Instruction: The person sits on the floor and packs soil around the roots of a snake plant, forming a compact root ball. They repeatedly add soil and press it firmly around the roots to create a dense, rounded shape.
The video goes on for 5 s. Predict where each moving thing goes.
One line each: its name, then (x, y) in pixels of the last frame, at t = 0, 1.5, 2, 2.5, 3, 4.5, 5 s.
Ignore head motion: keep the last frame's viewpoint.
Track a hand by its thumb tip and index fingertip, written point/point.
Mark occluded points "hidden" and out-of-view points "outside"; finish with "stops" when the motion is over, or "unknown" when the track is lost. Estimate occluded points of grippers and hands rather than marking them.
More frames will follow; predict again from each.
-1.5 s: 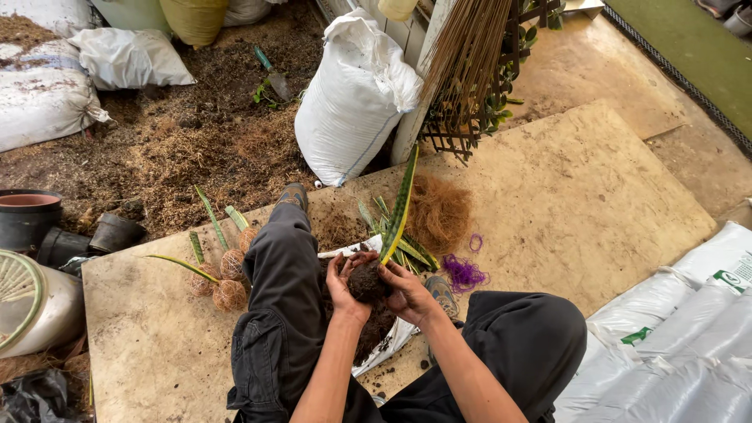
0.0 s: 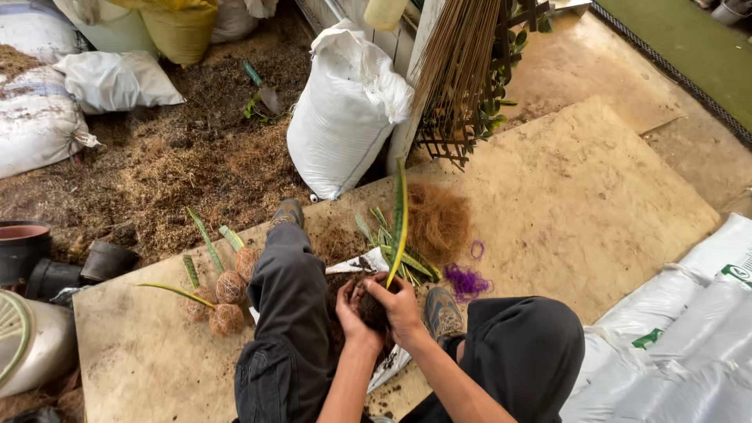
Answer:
snake plant with soil root ball: (376, 305) (378, 300) (373, 298) (371, 295) (375, 307) (391, 295) (398, 297)
left hand: (349, 285)/(375, 276) (353, 285)/(375, 280) (349, 286)/(364, 278) (344, 288)/(362, 280) (331, 291)/(349, 287) (373, 280)/(382, 275) (382, 285)/(387, 270)
right hand: (369, 285)/(372, 283) (364, 313)/(369, 289) (365, 330)/(365, 286) (360, 324)/(362, 290) (375, 286)/(369, 287) (396, 272)/(391, 274) (401, 274)/(396, 270)

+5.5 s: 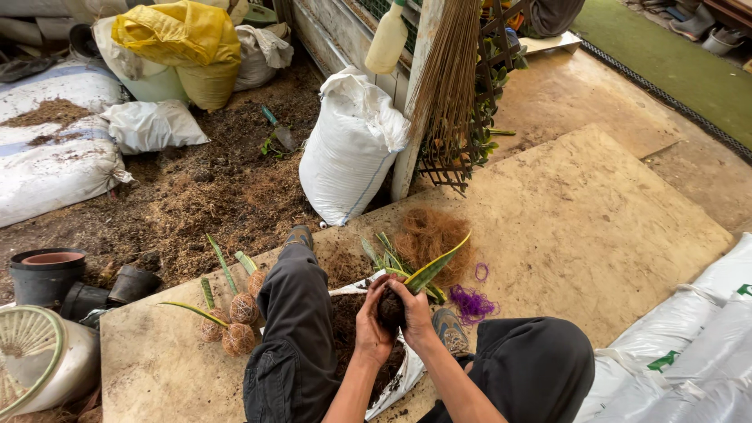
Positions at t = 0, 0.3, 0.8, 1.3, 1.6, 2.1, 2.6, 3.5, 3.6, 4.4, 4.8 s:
snake plant with soil root ball: (391, 304) (390, 310) (394, 309) (398, 309) (398, 309) (384, 317) (389, 307) (374, 309) (375, 311) (383, 306) (392, 302)
left hand: (377, 291)/(385, 276) (381, 291)/(383, 278) (388, 294)/(388, 279) (390, 295)/(387, 275) (389, 294)/(390, 277) (369, 287)/(380, 287) (356, 292)/(390, 288) (351, 292)/(367, 290) (352, 290)/(374, 288) (368, 291)/(371, 282) (381, 292)/(371, 274)
right hand: (394, 284)/(394, 281) (391, 289)/(392, 285) (396, 290)/(397, 286) (399, 282)/(397, 282) (399, 283)/(398, 284) (380, 291)/(378, 297) (391, 287)/(382, 288) (371, 291)/(368, 292) (370, 294)/(368, 298) (382, 287)/(384, 284) (396, 283)/(391, 281)

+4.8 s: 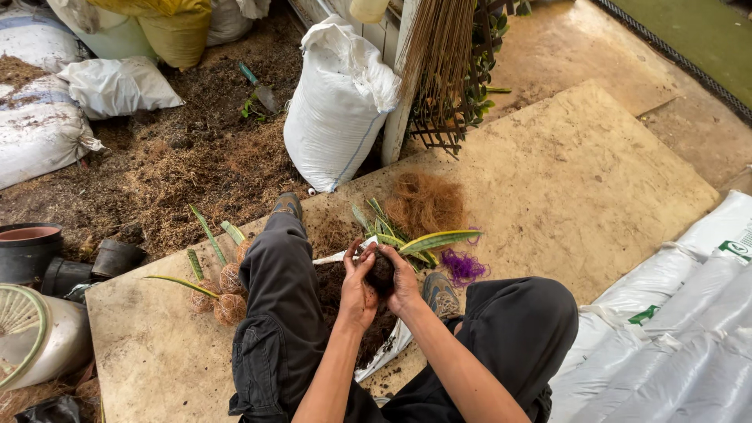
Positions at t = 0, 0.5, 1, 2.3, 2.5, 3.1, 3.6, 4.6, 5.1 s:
snake plant with soil root ball: (381, 268) (376, 270) (361, 273) (321, 309) (321, 309) (325, 306) (324, 306) (342, 275) (368, 281)
handful of dark soil: hidden hidden hidden hidden hidden hidden (364, 321) (373, 312) (387, 293)
left hand: (369, 258)/(359, 240) (358, 254)/(365, 241) (371, 280)/(363, 261) (335, 311)/(315, 307) (335, 309)/(316, 305) (337, 307)/(318, 301) (337, 308)/(319, 302) (356, 272)/(341, 261) (382, 285)/(363, 262)
right hand: (384, 248)/(379, 246) (379, 249)/(378, 245) (363, 254)/(356, 236) (361, 322)/(371, 302) (347, 325)/(365, 311) (341, 338)/(358, 313) (351, 298)/(354, 313) (368, 288)/(355, 299) (384, 264)/(366, 269)

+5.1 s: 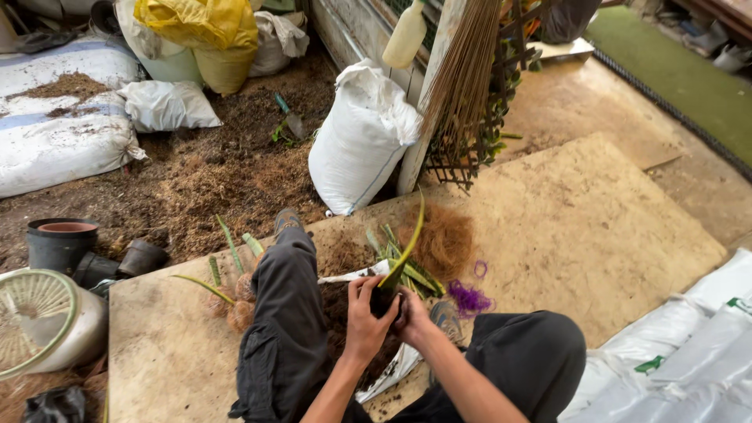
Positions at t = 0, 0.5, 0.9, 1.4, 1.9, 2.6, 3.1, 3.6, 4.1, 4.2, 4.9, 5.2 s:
snake plant with soil root ball: (383, 297) (395, 302) (398, 301) (394, 299) (401, 300) (396, 303) (402, 314) (392, 302) (400, 309) (398, 308) (396, 315) (377, 296)
left hand: (397, 300)/(382, 276) (410, 306)/(397, 281) (417, 295)/(406, 291) (406, 287)/(398, 295) (416, 294)/(406, 292) (407, 294)/(396, 289) (407, 304)/(401, 300) (411, 297)/(395, 291) (410, 305)/(402, 299) (411, 302)/(401, 299) (406, 297)/(400, 294) (382, 280)/(382, 281)
right hand: (398, 284)/(380, 288) (403, 286)/(386, 289) (409, 287)/(392, 291) (409, 286)/(394, 293) (410, 286)/(393, 289) (405, 284)/(390, 284) (400, 290)/(390, 297) (404, 289)/(387, 292) (403, 294)/(389, 296) (406, 296)/(390, 300) (409, 282)/(394, 298) (412, 279)/(388, 283)

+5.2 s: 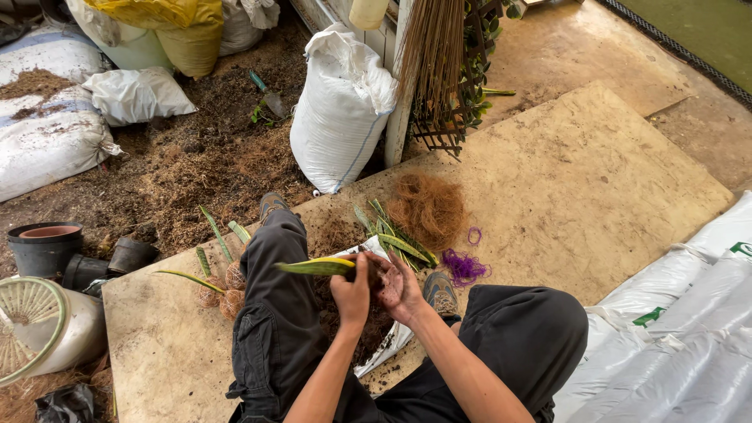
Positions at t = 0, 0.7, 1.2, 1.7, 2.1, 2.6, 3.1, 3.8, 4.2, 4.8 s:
snake plant with soil root ball: (358, 274) (381, 283) (370, 277) (370, 277) (363, 274) (351, 273) (374, 283) (374, 281) (371, 275) (378, 285)
left hand: (362, 258)/(363, 258) (388, 273)/(381, 273) (385, 272)/(369, 261) (383, 270)/(371, 265) (376, 265)/(364, 257) (363, 256)/(363, 259) (392, 272)/(382, 273) (383, 270)/(376, 267) (378, 261)/(371, 262) (383, 273)/(374, 273)
right hand: (393, 254)/(370, 260) (382, 270)/(371, 274) (382, 256)/(365, 262) (380, 259)/(364, 269) (378, 254)/(359, 260) (382, 254)/(363, 263) (386, 262)/(373, 267) (381, 258)/(366, 264) stops

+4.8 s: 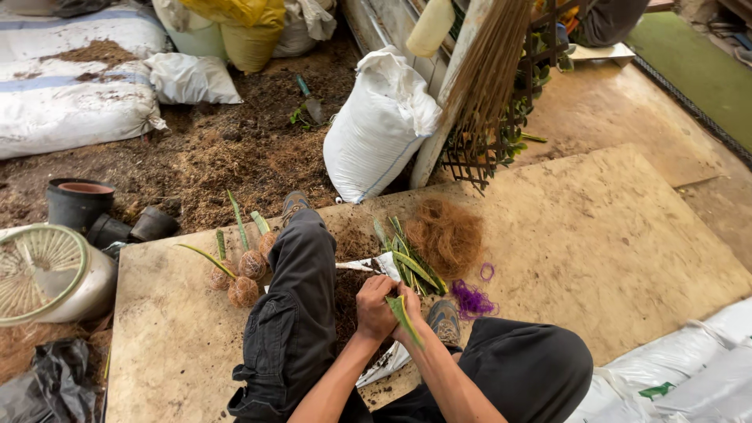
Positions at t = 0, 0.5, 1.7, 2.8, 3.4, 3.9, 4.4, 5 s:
snake plant with soil root ball: (394, 301) (380, 291) (382, 288) (380, 293) (391, 302) (379, 306) (392, 281) (342, 292)
left hand: (403, 289)/(394, 287) (388, 275)/(388, 271) (394, 276)/(388, 278) (400, 284)/(392, 279) (403, 288)/(394, 292) (397, 286)/(386, 300) (403, 297)/(387, 267) (357, 300)/(337, 288)
right hand: (404, 274)/(387, 281) (402, 271)/(385, 274) (398, 275)/(378, 282) (410, 273)/(390, 274) (397, 279)/(385, 285) (390, 282)/(373, 288) (413, 258)/(378, 278) (374, 314)/(379, 316)

